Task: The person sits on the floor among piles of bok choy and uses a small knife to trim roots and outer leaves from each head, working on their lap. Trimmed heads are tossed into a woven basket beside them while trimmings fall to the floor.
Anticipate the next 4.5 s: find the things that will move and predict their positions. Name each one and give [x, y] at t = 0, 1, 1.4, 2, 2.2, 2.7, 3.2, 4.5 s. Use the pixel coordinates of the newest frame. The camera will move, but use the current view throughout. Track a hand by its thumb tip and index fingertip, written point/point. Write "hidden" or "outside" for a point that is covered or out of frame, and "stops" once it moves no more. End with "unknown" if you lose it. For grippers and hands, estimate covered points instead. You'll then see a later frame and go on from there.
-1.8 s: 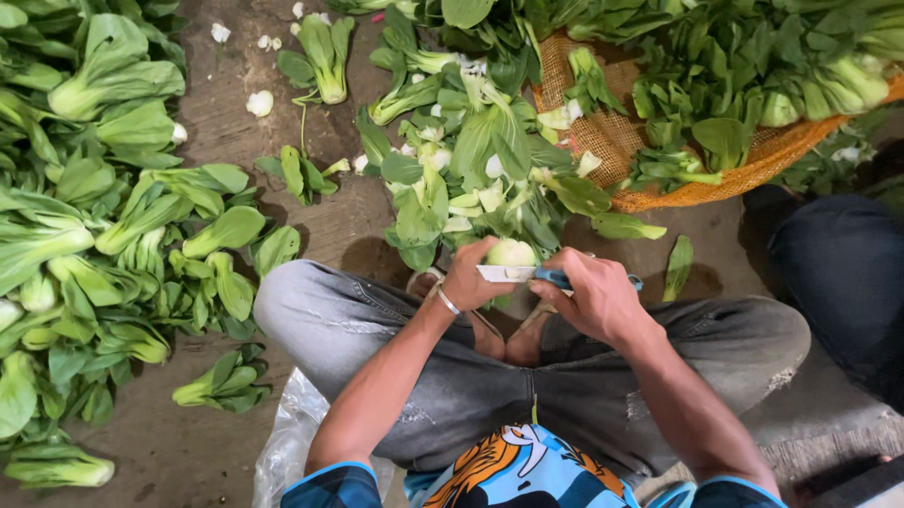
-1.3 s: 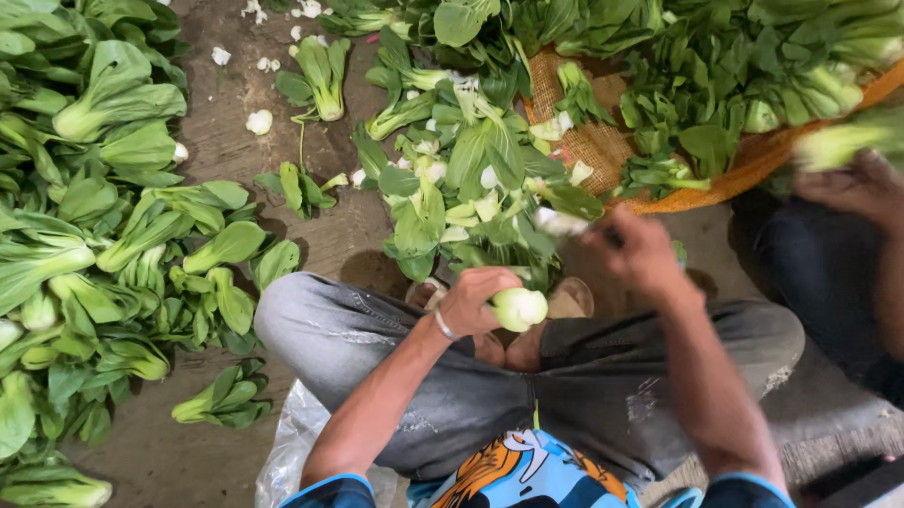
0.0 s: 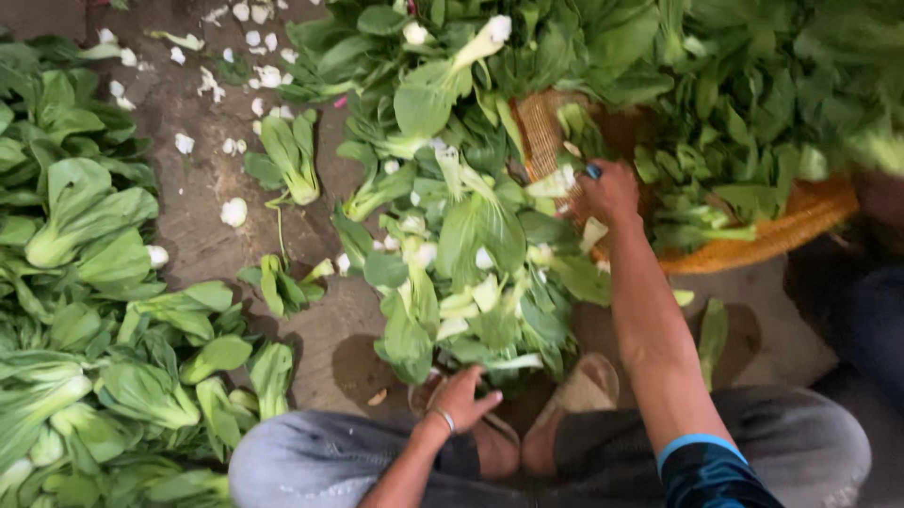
small knife with blue handle: [589, 171] [580, 400] [563, 416] [547, 441] [522, 456] [512, 453] [554, 411] [601, 351]
bok choy head: hidden [492, 356] [517, 397] [490, 404] [492, 405] [495, 409] [497, 431] [572, 317]
left hand: [502, 396]/[483, 368] [522, 384]/[481, 326] [530, 434]/[504, 370] [513, 425]/[509, 385] [518, 432]/[512, 396] [516, 435]/[507, 398] [522, 453]/[511, 413] [531, 397]/[516, 352]
right hand: [569, 175]/[581, 161] [539, 407]/[551, 385] [540, 442]/[555, 408] [552, 446]/[564, 421] [514, 475]/[533, 450] [501, 467]/[523, 444] [557, 426]/[576, 412] [572, 377]/[612, 348]

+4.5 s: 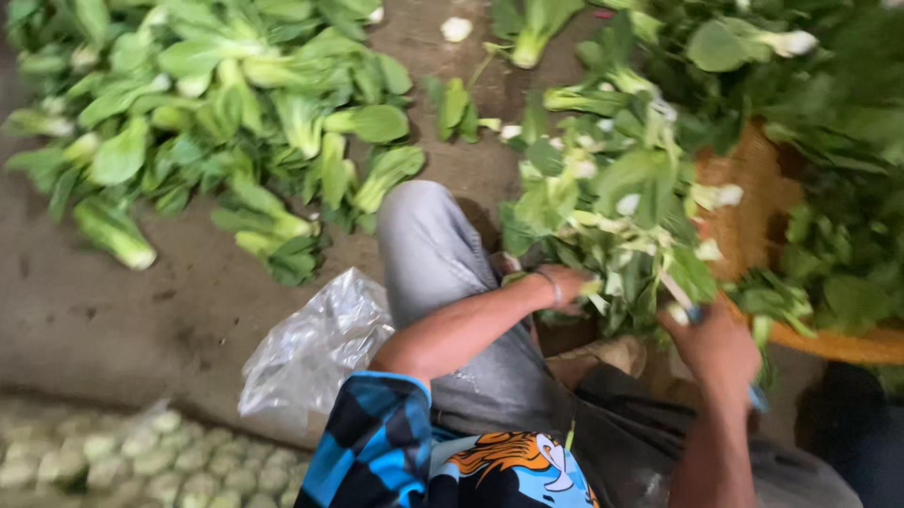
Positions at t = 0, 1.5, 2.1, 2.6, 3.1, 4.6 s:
small knife with blue handle: [691, 310] [772, 255] [583, 355] [625, 320] [655, 328] [651, 310]
large bok choy head: hidden [783, 228] [580, 215] [601, 285] [595, 327] [577, 304]
left hand: [589, 320]/[597, 283] [562, 306]/[558, 284] [596, 241]/[579, 194] [601, 316]/[616, 255] [590, 351]/[619, 299] [592, 296]/[606, 283]
right hand: [653, 315]/[696, 316] [753, 248]/[766, 258] [570, 354]/[596, 331] [613, 337]/[636, 321] [645, 343]/[661, 325] [618, 314]/[630, 301]

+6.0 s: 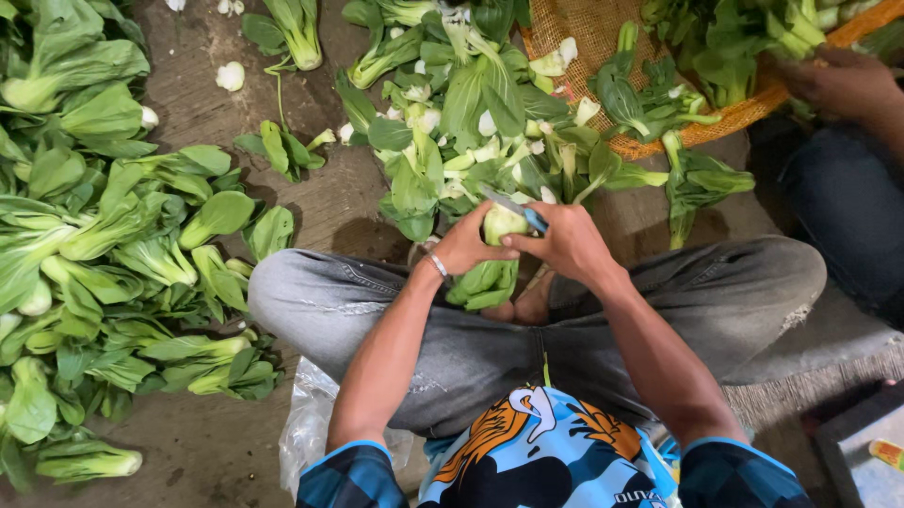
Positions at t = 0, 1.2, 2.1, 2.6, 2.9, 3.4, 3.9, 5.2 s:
small knife with blue handle: [528, 214] [537, 207] [525, 227] [522, 227] [573, 184] [511, 237] [527, 225] [406, 266]
large bok choy head: [497, 247] [470, 266] [495, 214] [500, 219] [494, 238] [492, 218] [495, 226] [326, 244]
left hand: [516, 256]/[510, 207] [481, 228]/[508, 238] [507, 230]/[483, 189] [510, 238]/[490, 197] [506, 246]/[485, 204] [496, 219]/[477, 194] [501, 225]/[481, 202] [525, 273]/[504, 256]
right hand: [507, 243]/[521, 218] [526, 239]/[520, 234] [521, 241]/[538, 217] [520, 242]/[539, 222] [567, 201]/[582, 193] [510, 253]/[526, 234] [541, 228]/[544, 216] [435, 293]/[410, 252]

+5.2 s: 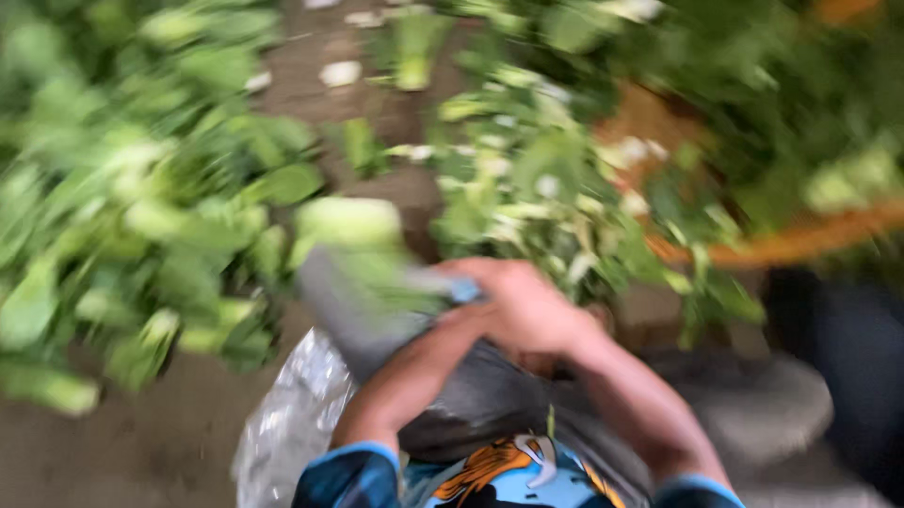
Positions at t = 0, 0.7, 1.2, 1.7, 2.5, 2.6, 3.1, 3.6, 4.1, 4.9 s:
small knife with blue handle: [455, 288] [679, 236] [644, 186] [634, 197] [656, 186] [664, 187] [654, 210] [620, 290] [574, 309] [574, 310]
large bok choy head: [360, 247] [179, 235] stops
small bok choy head: hidden hidden hidden hidden hidden hidden [637, 200] [591, 275] [547, 288] [550, 290]
left hand: [539, 335]/[523, 313] [527, 327]/[519, 296] [524, 312]/[512, 294] [524, 311]/[512, 288] [533, 236]/[529, 207] [551, 216]/[549, 176] [516, 253]/[507, 238] [498, 320]/[491, 299] [555, 272]/[555, 255] [547, 298]/[553, 272]
right hand: [474, 321]/[462, 277] [670, 240]/[676, 231] [630, 194]/[657, 169] [620, 198]/[630, 197] [643, 178]/[660, 190] [654, 173]/[664, 190] [640, 219]/[645, 218] [598, 299]/[606, 300] [551, 322]/[562, 318] [560, 315]/[582, 314]

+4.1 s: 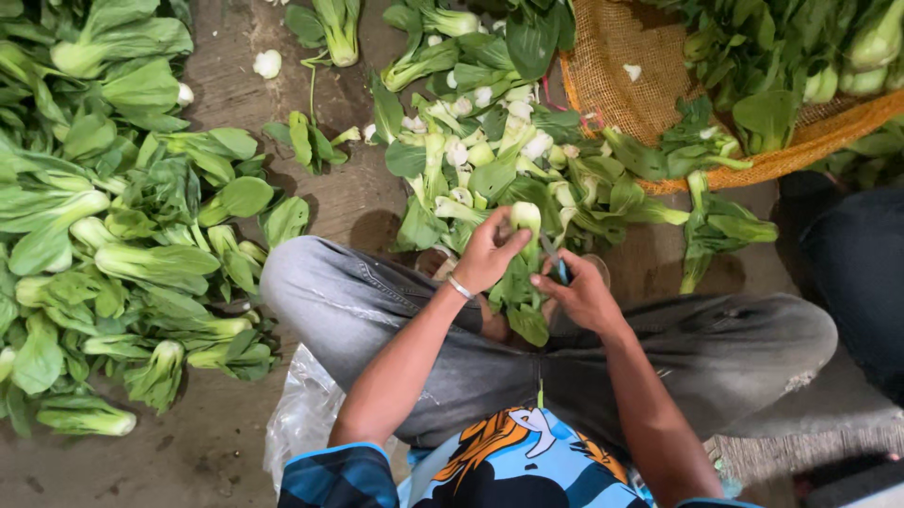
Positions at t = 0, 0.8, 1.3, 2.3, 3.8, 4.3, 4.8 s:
small knife with blue handle: [557, 262] [545, 270] [545, 279] [381, 231] [577, 249] [560, 272] [538, 274]
small bok choy head: [523, 247] [520, 252] [520, 266] hidden [114, 163] stops
bok choy head: hidden hidden hidden hidden [522, 109] [513, 230] [516, 248]
left hand: [526, 229]/[527, 209] [519, 260]/[519, 233] [525, 275]/[521, 250] [526, 317]/[519, 299] [525, 124]/[526, 77] [535, 252]/[522, 207] [528, 276]/[524, 227]
right hand: [534, 281]/[546, 274] [530, 279]/[555, 272] [536, 290]/[566, 279] [401, 251]/[405, 219] [573, 253]/[574, 242] [558, 282]/[572, 267] [534, 292]/[555, 267]

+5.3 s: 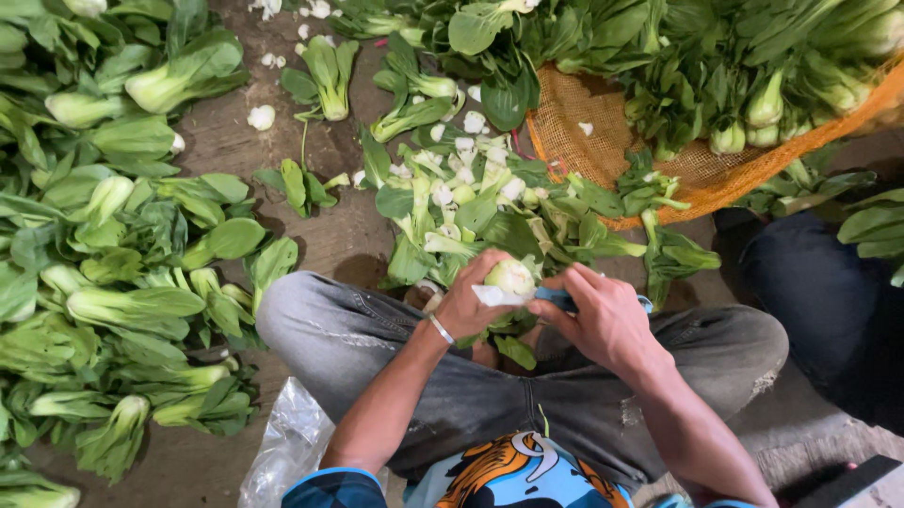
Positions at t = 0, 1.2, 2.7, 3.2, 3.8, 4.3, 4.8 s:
small knife with blue handle: [534, 295] [573, 284] [549, 241] [324, 258] [382, 127] [410, 111] [429, 100]
bok choy head: [510, 279] [525, 287] [578, 273] outside hidden hidden hidden
bunch of small bok choy: [415, 97] [415, 97] [415, 97] [415, 97] [415, 97] [409, 101] [405, 120]
left hand: [521, 302]/[512, 260] [539, 313]/[523, 268] [522, 334]/[503, 317] [506, 316]/[491, 299] [524, 313]/[510, 283] [514, 301]/[501, 268] [509, 299]/[496, 271]
right hand: [532, 310]/[552, 287] [541, 306]/[552, 272] [544, 265]/[557, 236] [318, 271]/[305, 245] [392, 127]/[375, 110] [402, 78]/[430, 68] [399, 116]/[426, 88]

